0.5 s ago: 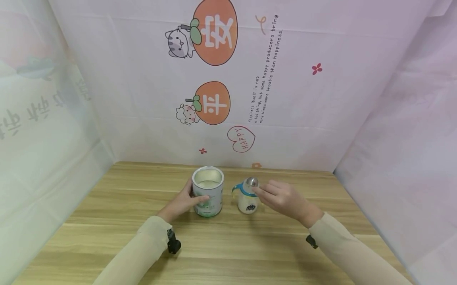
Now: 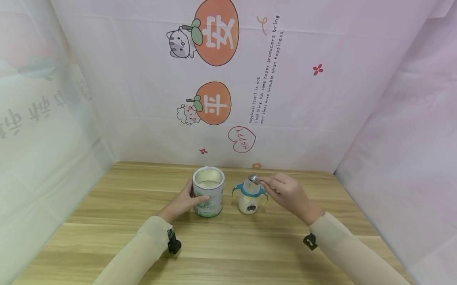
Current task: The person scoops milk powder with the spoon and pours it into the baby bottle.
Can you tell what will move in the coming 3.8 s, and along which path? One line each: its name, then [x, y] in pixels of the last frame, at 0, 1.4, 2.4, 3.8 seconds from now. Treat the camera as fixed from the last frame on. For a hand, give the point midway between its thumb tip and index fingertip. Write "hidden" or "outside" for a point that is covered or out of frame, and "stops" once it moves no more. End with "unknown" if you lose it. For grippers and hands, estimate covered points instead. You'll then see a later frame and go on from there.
metal measuring spoon: [258, 180] [244, 170] [218, 174] [214, 181]
right hand: [265, 182] [261, 162] [228, 164] [219, 173]

